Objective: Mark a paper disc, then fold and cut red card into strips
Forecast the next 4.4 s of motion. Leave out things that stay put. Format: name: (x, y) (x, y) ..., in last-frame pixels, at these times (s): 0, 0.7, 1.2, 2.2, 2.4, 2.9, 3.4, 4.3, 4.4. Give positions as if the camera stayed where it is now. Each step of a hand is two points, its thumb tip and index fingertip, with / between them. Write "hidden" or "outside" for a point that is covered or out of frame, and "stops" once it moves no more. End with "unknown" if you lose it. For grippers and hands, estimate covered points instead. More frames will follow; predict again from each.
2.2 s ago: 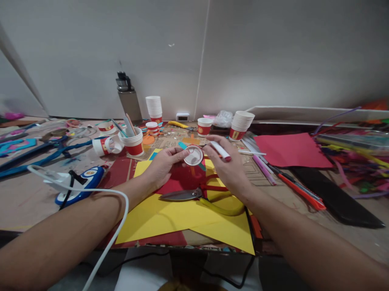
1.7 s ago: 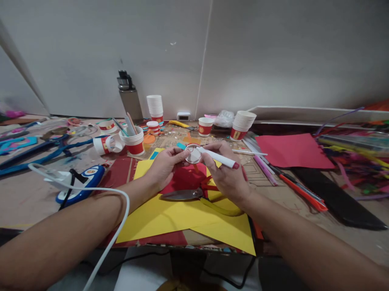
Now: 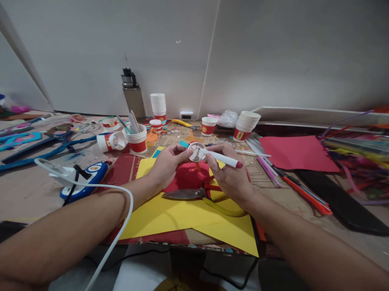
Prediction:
white marker with red end: (222, 158) (222, 159) (222, 158) (223, 159) (224, 159) (225, 157) (222, 149) (228, 149) (228, 149)
left hand: (193, 150)/(188, 151) (194, 150)/(188, 152) (193, 149)/(188, 152) (194, 150)/(188, 151) (194, 150)/(188, 151) (194, 150)/(188, 151) (191, 147)/(187, 149) (198, 154)/(197, 148) (192, 147)/(195, 147)
right hand: (208, 154)/(207, 152) (207, 154)/(207, 152) (207, 155)/(207, 152) (208, 154)/(208, 153) (209, 154)/(209, 152) (210, 152)/(210, 150) (211, 145)/(212, 138) (207, 150)/(212, 138) (206, 150)/(211, 138)

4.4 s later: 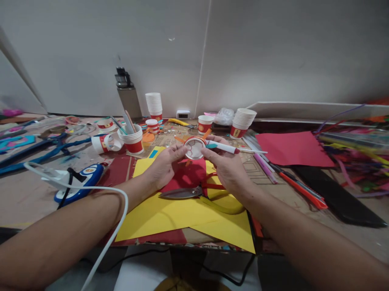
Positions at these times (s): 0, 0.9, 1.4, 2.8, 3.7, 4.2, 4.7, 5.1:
white marker with red end: (223, 147) (227, 154) (216, 159) (216, 158) (217, 159) stops
left hand: (187, 146)/(190, 146) (189, 147)/(183, 152) (190, 148)/(185, 151) (191, 149)/(186, 152) (191, 150)/(185, 152) stops
right hand: (202, 149)/(206, 137) (211, 145)/(207, 144) (200, 153)/(201, 152) (201, 153)/(203, 154) (201, 152)/(203, 154) (202, 152)/(203, 154) (203, 152)/(204, 153) (204, 151)/(205, 151)

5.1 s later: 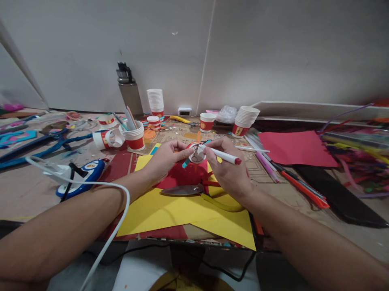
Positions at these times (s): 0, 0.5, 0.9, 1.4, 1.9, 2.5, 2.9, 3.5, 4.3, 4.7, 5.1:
white marker with red end: (222, 155) (221, 156) (221, 156) (221, 157) (221, 157) (221, 156) (221, 157) (224, 154) (223, 147) (219, 149) (224, 157)
right hand: (207, 148)/(208, 148) (206, 149)/(207, 150) (206, 150)/(206, 150) (206, 149)/(207, 151) (206, 150)/(207, 153) (207, 150)/(208, 152) (206, 150)/(207, 153) (208, 147)/(210, 149) (206, 145)/(208, 137) (202, 147)/(205, 140) (207, 147)/(207, 145)

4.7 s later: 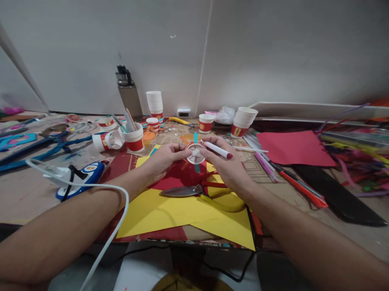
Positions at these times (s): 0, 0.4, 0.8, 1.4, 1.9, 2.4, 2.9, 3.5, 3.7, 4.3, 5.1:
paper cup disc with teal and orange strips: (196, 154) (193, 149) (193, 150) (193, 150) (194, 150) (194, 150) (195, 150) (191, 145) (192, 144) (196, 149) (194, 149)
white marker with red end: (218, 150) (222, 157) (218, 159) (218, 160) (217, 159) (220, 158) (223, 157) (235, 152) (221, 146) (222, 146) (226, 145)
left hand: (194, 151)/(192, 152) (191, 147)/(187, 149) (193, 149)/(185, 149) (193, 149)/(185, 149) (194, 150)/(185, 149) (193, 149)/(185, 149) (194, 150)/(185, 149) (189, 145)/(184, 146) (188, 143)/(183, 145) (183, 138)/(186, 143) (190, 148)/(188, 146)
right hand: (201, 149)/(203, 141) (205, 148)/(205, 146) (201, 151)/(203, 149) (200, 152)/(202, 151) (201, 151)/(202, 151) (203, 149)/(204, 151) (205, 149)/(206, 148) (218, 140)/(215, 133) (208, 142)/(210, 134) (201, 148)/(204, 140) (213, 138)/(213, 134)

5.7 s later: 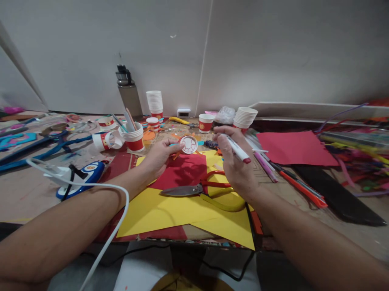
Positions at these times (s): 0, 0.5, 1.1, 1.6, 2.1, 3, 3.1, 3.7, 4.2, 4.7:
paper cup disc with teal and orange strips: (188, 145) (193, 147) (194, 149) (194, 149) (195, 149) stops
white marker with red end: (236, 149) (221, 155) (219, 156) (218, 156) (221, 156) stops
left hand: (186, 145)/(179, 144) (192, 149)/(184, 147) (193, 151)/(184, 148) (193, 152)/(186, 149) (194, 151)/(186, 149) (194, 152)/(185, 149) (194, 153)/(185, 149) (194, 152)/(185, 149) (194, 153)/(186, 149) (195, 155)/(189, 152)
right hand: (221, 137)/(216, 132) (202, 150)/(203, 148) (201, 151)/(201, 149) (202, 151)/(202, 150) (203, 150)/(204, 149) stops

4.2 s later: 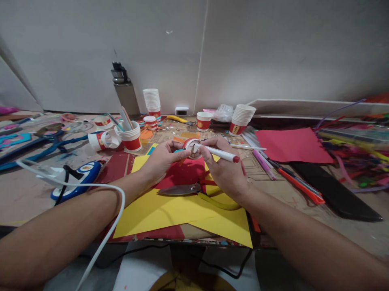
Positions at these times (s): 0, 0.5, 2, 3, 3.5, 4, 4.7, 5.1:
white marker with red end: (219, 153) (220, 153) (220, 154) (229, 150) (215, 146) (223, 145) (225, 147) (228, 149)
left hand: (191, 151)/(183, 148) (192, 153)/(186, 150) (191, 151)/(183, 148) (184, 142)/(182, 143) (189, 146)/(189, 148) (177, 131)/(182, 140) (188, 142)/(184, 145) (187, 142)/(179, 146)
right hand: (202, 147)/(202, 148) (202, 147)/(202, 147) (202, 147)/(203, 147) (213, 139)/(210, 136) (201, 142)/(201, 139) (205, 141)/(208, 138) (209, 139)/(211, 140) (211, 140)/(208, 142)

